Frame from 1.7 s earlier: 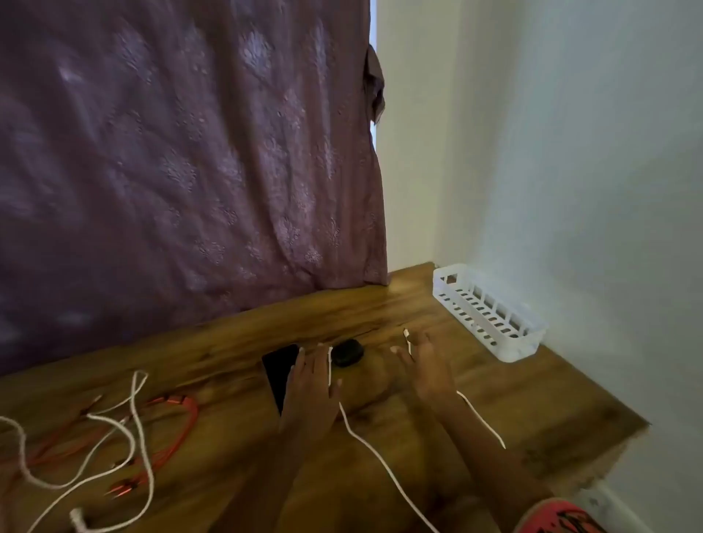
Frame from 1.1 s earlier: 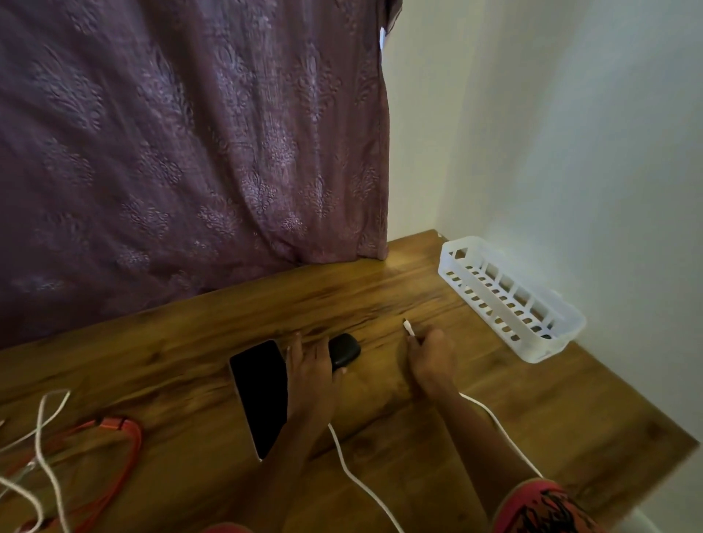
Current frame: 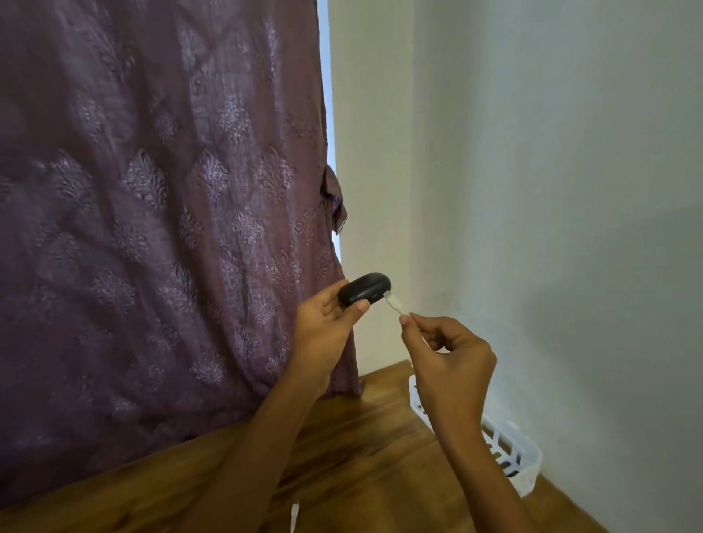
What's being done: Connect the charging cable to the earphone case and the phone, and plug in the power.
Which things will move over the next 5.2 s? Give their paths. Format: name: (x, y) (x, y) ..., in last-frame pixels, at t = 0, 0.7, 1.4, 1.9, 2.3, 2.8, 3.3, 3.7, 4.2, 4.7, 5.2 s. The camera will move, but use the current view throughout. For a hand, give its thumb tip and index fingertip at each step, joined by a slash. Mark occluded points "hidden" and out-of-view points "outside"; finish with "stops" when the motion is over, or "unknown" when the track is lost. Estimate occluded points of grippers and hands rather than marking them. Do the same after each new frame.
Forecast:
black earphone case: (365, 290) (388, 280) (377, 311) (359, 425) (356, 444) stops
black smartphone: outside outside outside outside outside outside outside outside (231, 426) (232, 442) (284, 306)
white charging cable: (398, 308) (413, 304) (397, 339) (373, 441) (367, 452) (362, 454) outside stops
white charging cable: (294, 519) (294, 519) (294, 519) (294, 519) (294, 519) (294, 519) (294, 519) (294, 519) (294, 519) outside (349, 363)
left hand: (367, 306)/(352, 280) (387, 301)/(369, 266) (375, 339)/(362, 296) (360, 447)/(355, 414) (354, 459)/(348, 431) (328, 456)/(313, 431) outside (187, 511)/(223, 511) (186, 413)/(243, 397) (188, 425)/(249, 410) (247, 284)/(302, 281)
right hand: (406, 316)/(408, 317) (418, 303)/(422, 326) (394, 339)/(395, 356) (377, 445)/(379, 455) (370, 460)/(368, 466) (354, 457)/(361, 443) outside (261, 532)/(251, 507) (296, 433)/(292, 434) (287, 499)/(298, 516) (334, 325)/(335, 315)

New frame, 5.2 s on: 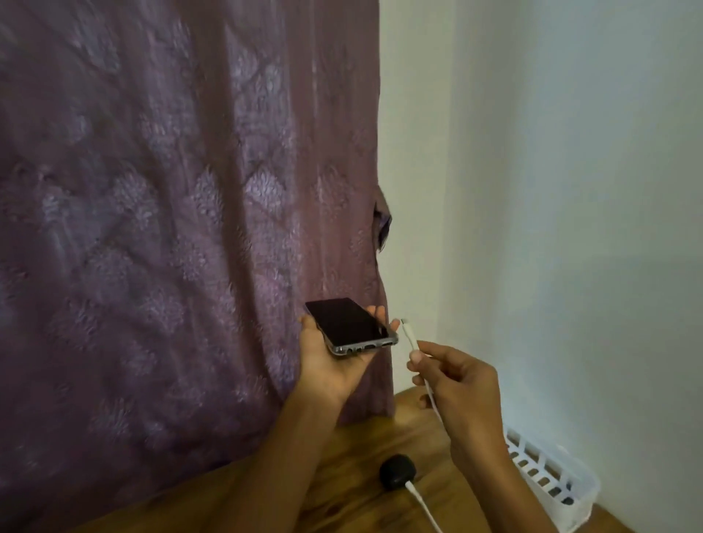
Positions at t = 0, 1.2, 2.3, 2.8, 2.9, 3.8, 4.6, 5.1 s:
black smartphone: (349, 324) (361, 238) (335, 382) (331, 510) (329, 520) stops
white charging cable: (426, 385) (417, 287) outside stops
left hand: (313, 301)/(368, 299) (313, 211)/(383, 220) (302, 368)/(326, 370) (306, 518)/(300, 503) (306, 529)/(297, 514) outside/(324, 513) outside outside
right hand: (417, 345)/(416, 335) (394, 259)/(396, 272) (377, 399)/(366, 405) outside/(362, 529) outside outside outside outside

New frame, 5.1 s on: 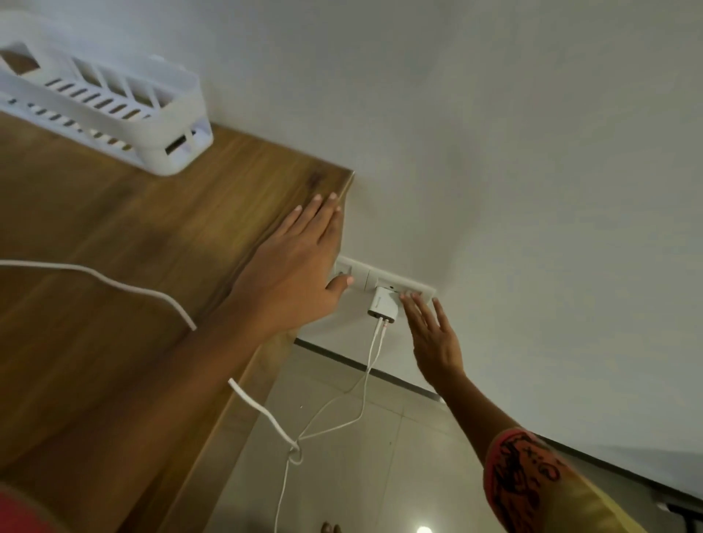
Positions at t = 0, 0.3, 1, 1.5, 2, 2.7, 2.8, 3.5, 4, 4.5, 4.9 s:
left hand: (353, 270)/(341, 197) (351, 267)/(341, 193) (336, 269)/(336, 202) (333, 285)/(306, 199) outside outside outside unknown
right hand: (421, 333)/(408, 298) (420, 335)/(408, 299) (417, 344)/(406, 307) (381, 319)/(389, 264) outside outside outside outside unknown

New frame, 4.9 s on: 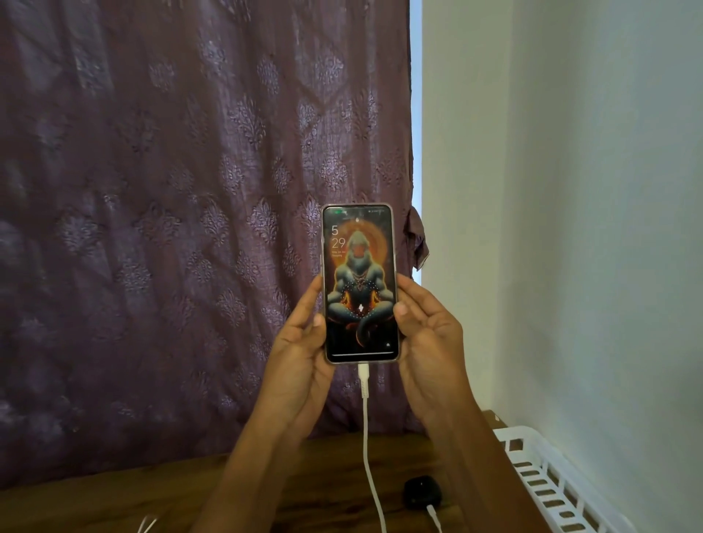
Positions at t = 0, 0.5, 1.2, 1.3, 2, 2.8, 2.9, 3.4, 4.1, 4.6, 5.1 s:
black smartphone: (360, 282) (359, 283) (357, 286) (357, 285) (357, 286) (355, 292) (355, 294) (349, 313) (340, 397) (338, 506) outside
left hand: (331, 312)/(331, 274) (330, 313)/(331, 274) (329, 315)/(329, 275) (330, 315)/(329, 274) (330, 316)/(329, 277) (328, 322)/(328, 283) (328, 326)/(328, 286) (322, 345)/(321, 307) (308, 426)/(313, 389) (313, 530)/(315, 493) outside/(311, 531)
right hand: (392, 303)/(389, 275) (389, 305)/(389, 275) (386, 304)/(388, 278) (387, 304)/(387, 277) (385, 305)/(388, 280) (385, 311)/(388, 284) (386, 315)/(388, 288) (382, 331)/(382, 305) (368, 413)/(362, 390) (363, 516)/(357, 494) outside/(359, 522)

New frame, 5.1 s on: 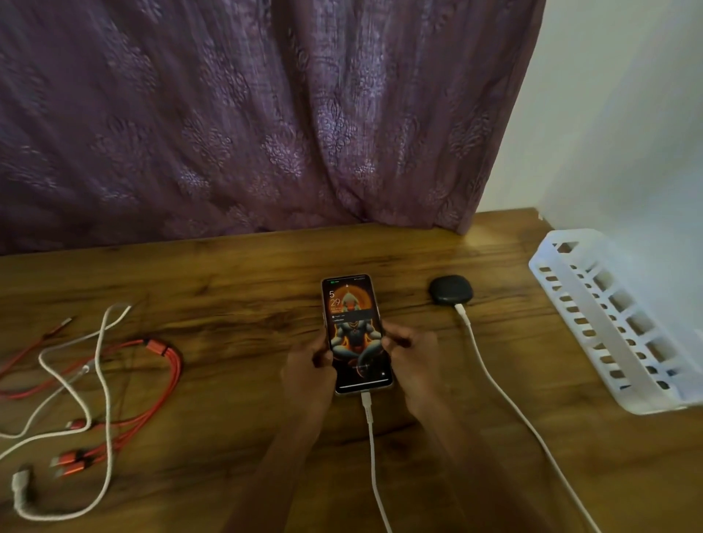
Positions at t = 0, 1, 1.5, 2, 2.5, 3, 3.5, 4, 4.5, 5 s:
black earphone case: (450, 290) (450, 290) (449, 290) (489, 217) outside hidden hidden hidden hidden outside
left hand: (326, 355)/(321, 324) (419, 304)/(402, 271) (444, 303)/(432, 266) (467, 246)/(475, 171) (621, 130)/outside unknown
right hand: (384, 339)/(378, 319) (479, 299)/(470, 261) (464, 308)/(456, 270) (508, 243)/(520, 176) outside unknown

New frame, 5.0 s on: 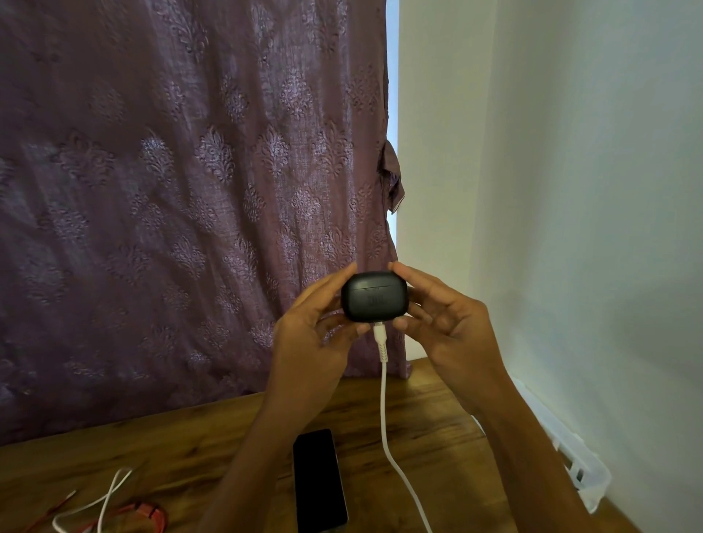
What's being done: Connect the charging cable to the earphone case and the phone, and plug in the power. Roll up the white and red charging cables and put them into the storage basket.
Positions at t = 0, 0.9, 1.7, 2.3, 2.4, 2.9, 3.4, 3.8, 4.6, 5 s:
black earphone case: (375, 297) (372, 361) (373, 455) stops
white plastic storage basket: (580, 463) (580, 463) (580, 463) (580, 463) (580, 463) (513, 440) (480, 413) (382, 433) outside outside
left hand: (366, 330)/(356, 268) (366, 388)/(361, 342) (365, 458)/(356, 421) (386, 451)/(376, 416) (414, 452)/(403, 418) (550, 464)/(521, 446) (521, 464)/(505, 432) (348, 513)/(348, 464) outside outside
right hand: (392, 320)/(398, 265) (388, 384)/(384, 342) (388, 464)/(384, 431) (408, 457)/(405, 419) (436, 455)/(433, 424) (583, 459)/(586, 456) (575, 450)/(568, 441) (429, 503)/(421, 496) outside outside

